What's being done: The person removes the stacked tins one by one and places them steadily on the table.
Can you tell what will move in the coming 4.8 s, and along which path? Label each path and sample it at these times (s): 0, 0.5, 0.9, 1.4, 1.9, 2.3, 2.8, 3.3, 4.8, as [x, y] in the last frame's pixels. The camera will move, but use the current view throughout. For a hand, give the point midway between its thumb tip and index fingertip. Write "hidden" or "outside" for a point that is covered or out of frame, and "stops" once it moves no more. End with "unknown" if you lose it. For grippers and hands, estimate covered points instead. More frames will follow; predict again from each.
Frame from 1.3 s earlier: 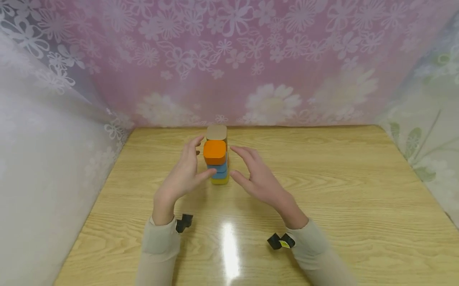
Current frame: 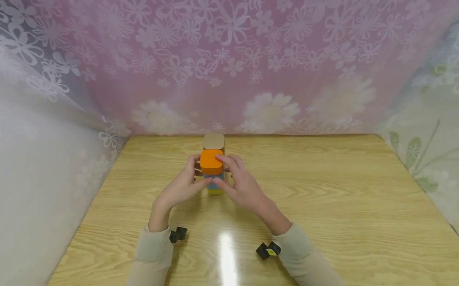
orange tin: [212, 161] [214, 162] [218, 162] [221, 163] [226, 164] [229, 164] [231, 166] [235, 166] [235, 173]
right hand: [219, 169] [222, 167] [226, 166] [229, 167] [234, 167] [237, 164] [239, 167] [242, 167] [241, 173]

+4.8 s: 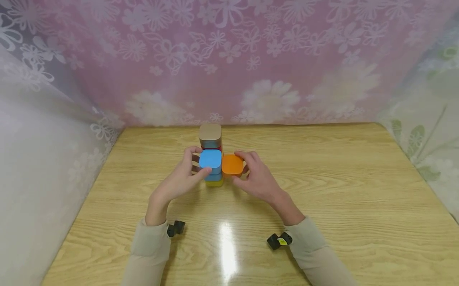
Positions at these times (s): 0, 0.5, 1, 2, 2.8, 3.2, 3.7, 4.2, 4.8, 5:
orange tin: [232, 166] [232, 170] [232, 172] [229, 174] stops
right hand: [239, 165] [239, 169] [239, 171] [237, 173] [237, 174] [233, 168] [223, 164] [221, 168] stops

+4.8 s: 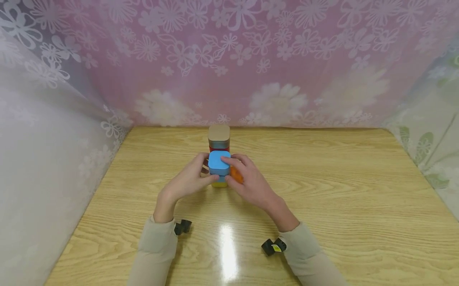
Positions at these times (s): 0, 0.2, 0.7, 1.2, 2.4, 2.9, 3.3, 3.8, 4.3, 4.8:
blue tin: [219, 163] [219, 163] [221, 162] [223, 162] [237, 165] [241, 164] [244, 164] [251, 164] [256, 164] [258, 168]
right hand: [228, 168] [228, 168] [229, 167] [231, 166] [243, 165] [246, 165] [250, 165] [256, 165] [260, 166] [266, 169]

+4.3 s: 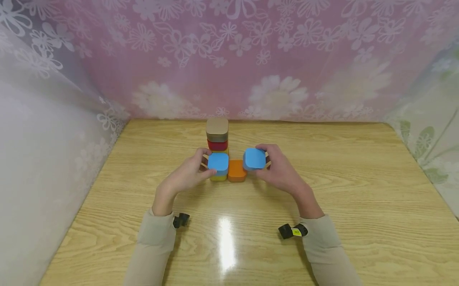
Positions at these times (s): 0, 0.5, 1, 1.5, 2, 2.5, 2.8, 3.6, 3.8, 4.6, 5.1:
blue tin: [255, 160] [256, 164] [255, 167] stops
right hand: [259, 160] [265, 163] [263, 166] [262, 169] [261, 169] [260, 168] [257, 164] [234, 167] [232, 167] [228, 167] [228, 166]

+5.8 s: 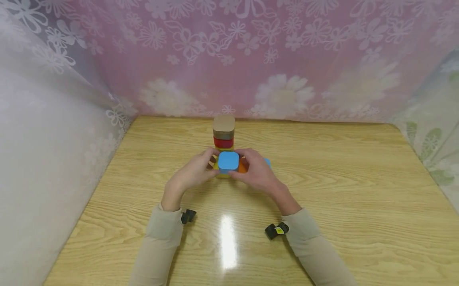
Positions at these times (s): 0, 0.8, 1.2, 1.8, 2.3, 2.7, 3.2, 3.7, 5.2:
blue tin: [229, 162] [254, 153] [266, 153] [284, 157] [286, 164] [285, 166] [287, 167] [288, 168] [295, 172]
left hand: [225, 164] [224, 165] [224, 168] [224, 167] [224, 165] [224, 165] [224, 165] [224, 165] [217, 154]
right hand: [236, 163] [262, 153] [272, 152] [288, 157] [291, 164] [290, 165] [288, 167] [288, 168] [286, 159]

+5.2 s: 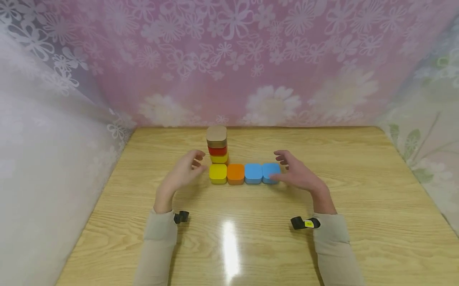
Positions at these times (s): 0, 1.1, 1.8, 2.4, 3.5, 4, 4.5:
gold-brown tin: [217, 137] [216, 137] [225, 138] [236, 141] [238, 151] [238, 153] [236, 154]
left hand: [212, 161] [223, 141] stops
right hand: [276, 163] [221, 140] [231, 141] [240, 141] [242, 150] [240, 151] [239, 154]

